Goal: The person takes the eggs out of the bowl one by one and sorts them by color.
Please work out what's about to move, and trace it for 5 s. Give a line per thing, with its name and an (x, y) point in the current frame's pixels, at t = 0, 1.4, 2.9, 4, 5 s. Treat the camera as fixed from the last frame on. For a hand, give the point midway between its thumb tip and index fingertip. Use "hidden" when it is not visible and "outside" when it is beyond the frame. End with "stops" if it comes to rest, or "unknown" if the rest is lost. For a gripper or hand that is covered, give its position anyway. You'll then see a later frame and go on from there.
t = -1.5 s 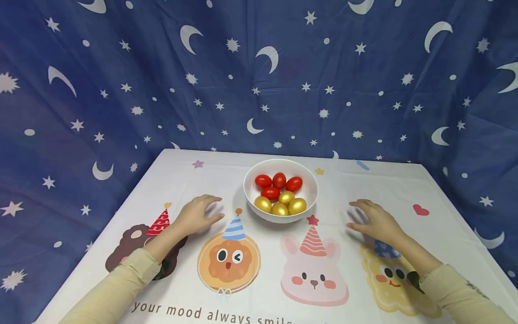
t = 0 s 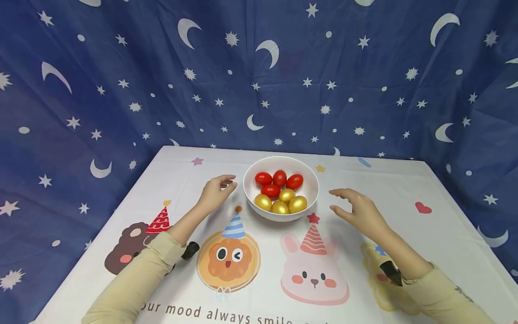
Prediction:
left hand: (235, 181) (245, 177) stops
right hand: (330, 200) (290, 187) (262, 170) (259, 180) (261, 175)

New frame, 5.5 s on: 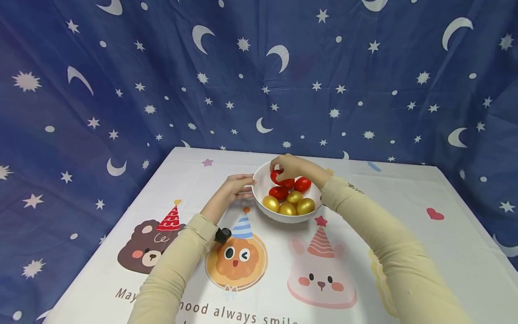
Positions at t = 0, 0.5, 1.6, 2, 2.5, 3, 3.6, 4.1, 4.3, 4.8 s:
red egg: (278, 177) (284, 177) (314, 184) (327, 184) (338, 191) (341, 191) (336, 195) stops
right hand: (274, 177) (278, 174) (307, 178) (322, 179) (333, 186) (336, 186) (330, 188) stops

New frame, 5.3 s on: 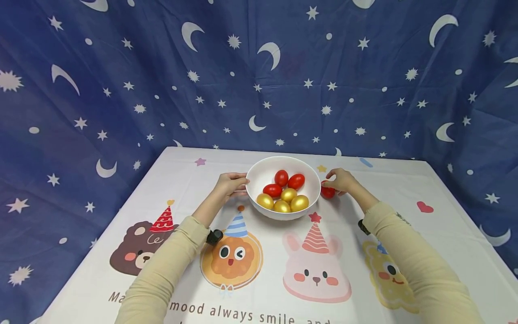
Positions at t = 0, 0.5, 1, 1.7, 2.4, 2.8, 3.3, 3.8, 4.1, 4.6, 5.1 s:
right hand: (324, 182) (326, 177) (322, 171) (305, 165) (282, 167) (279, 165) (277, 168) (277, 174) stops

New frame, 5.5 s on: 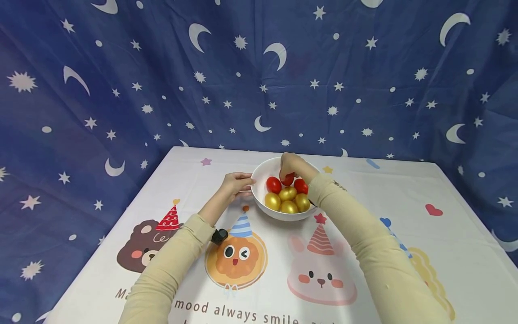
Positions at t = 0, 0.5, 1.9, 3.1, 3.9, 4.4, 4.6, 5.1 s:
red egg: (287, 178) (290, 174) (305, 173) (342, 183) (357, 188) (352, 191) stops
right hand: (283, 177) (283, 172) (299, 169) (338, 178) (352, 183) (349, 186) stops

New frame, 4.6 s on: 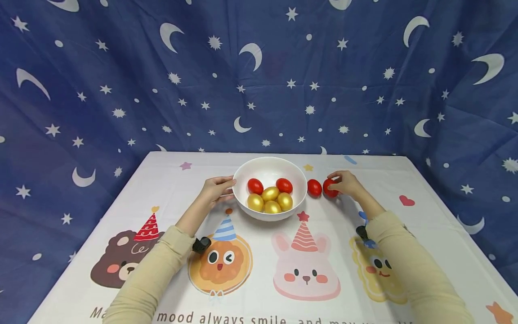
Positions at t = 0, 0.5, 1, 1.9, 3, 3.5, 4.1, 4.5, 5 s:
right hand: (327, 183) (327, 184) (326, 183) (326, 172) (300, 163) (286, 165) (270, 166) (262, 166) (255, 170)

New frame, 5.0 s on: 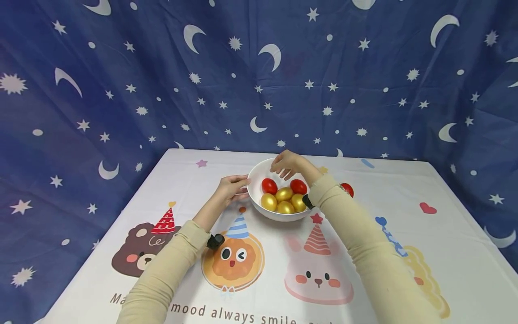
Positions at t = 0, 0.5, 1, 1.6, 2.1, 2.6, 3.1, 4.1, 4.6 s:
red egg: (270, 186) (270, 186) (269, 186) (272, 182) (272, 179) (274, 179) (278, 180) (288, 182) (296, 179)
right hand: (270, 170) (270, 178) (268, 182) (268, 176) (267, 174) (269, 174) (273, 174) (284, 176) (291, 175)

